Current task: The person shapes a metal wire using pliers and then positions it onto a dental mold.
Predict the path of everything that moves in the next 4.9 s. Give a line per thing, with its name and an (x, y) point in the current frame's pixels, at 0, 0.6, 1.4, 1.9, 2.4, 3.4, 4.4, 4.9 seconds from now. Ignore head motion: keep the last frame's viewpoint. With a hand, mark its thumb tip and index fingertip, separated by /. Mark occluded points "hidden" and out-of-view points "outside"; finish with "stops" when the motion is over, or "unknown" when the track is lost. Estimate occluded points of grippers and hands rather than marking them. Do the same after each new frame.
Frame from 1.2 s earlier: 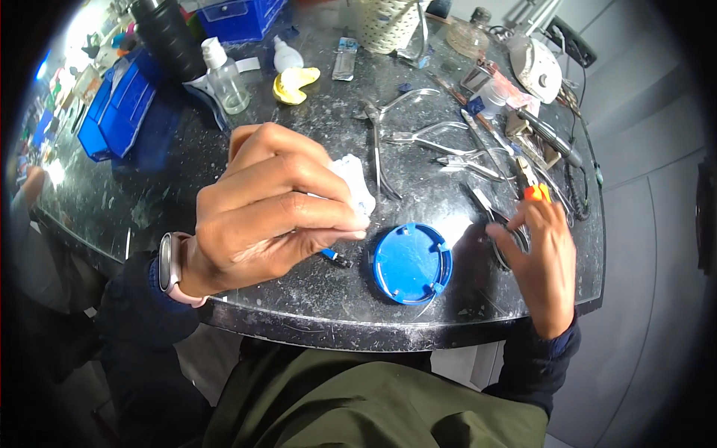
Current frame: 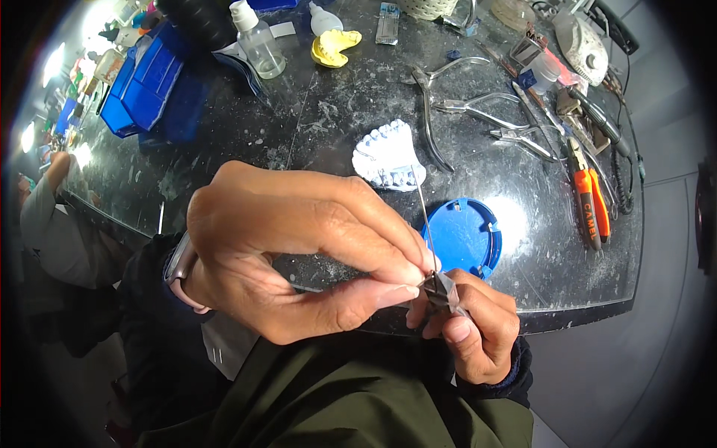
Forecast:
steel bending pliers: (450, 302) (447, 330) (530, 213) hidden hidden hidden hidden hidden
thin bent metal wire: (431, 252) (423, 303) (419, 241) (413, 233) (408, 185) (414, 216) (406, 204) (410, 208)
left hand: (393, 293)/(396, 282) (403, 330)/(393, 328) (385, 248)/(396, 239) (388, 234)/(398, 216) (379, 204)/(410, 112) (394, 234)/(410, 148) (392, 216)/(402, 145) (388, 223)/(406, 140)
right hand: (429, 323)/(424, 319) (427, 344)/(431, 346) (531, 233)/(541, 214) (440, 215)/(437, 197) (458, 165)/(449, 160) (468, 177)/(459, 173) (433, 225)/(439, 180) (423, 223)/(438, 193)

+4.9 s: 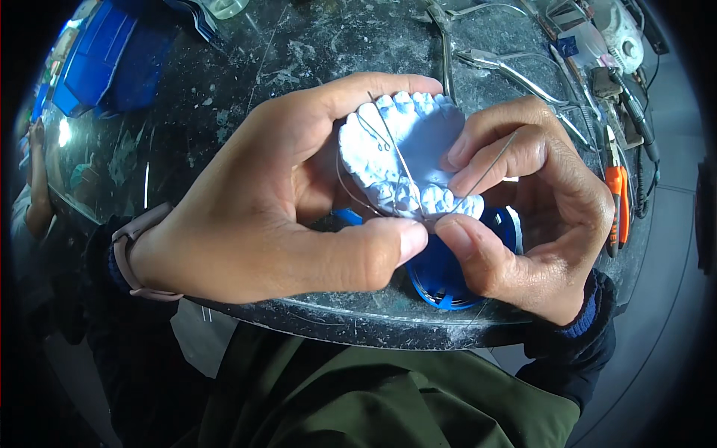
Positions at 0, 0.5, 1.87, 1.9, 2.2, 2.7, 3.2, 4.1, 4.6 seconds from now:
thin bent metal wire: (420, 209) (415, 213) (419, 211) (419, 211) (418, 216) (414, 176) (418, 195) (420, 233) (418, 232)
left hand: (386, 240)/(415, 98) (387, 245)/(417, 82) (373, 244)/(412, 85) (374, 243)/(411, 85) (383, 245)/(414, 85) (415, 214)/(409, 125) (383, 225)/(405, 104) (361, 259)/(442, 46) (351, 253)/(424, 66)
right hand: (438, 235)/(465, 191) (434, 249)/(463, 195) (441, 230)/(467, 187) (441, 232)/(467, 187) (527, 225)/(495, 151) (504, 220)/(477, 136) (457, 235)/(481, 153) (453, 249)/(472, 195) (440, 260)/(461, 188)

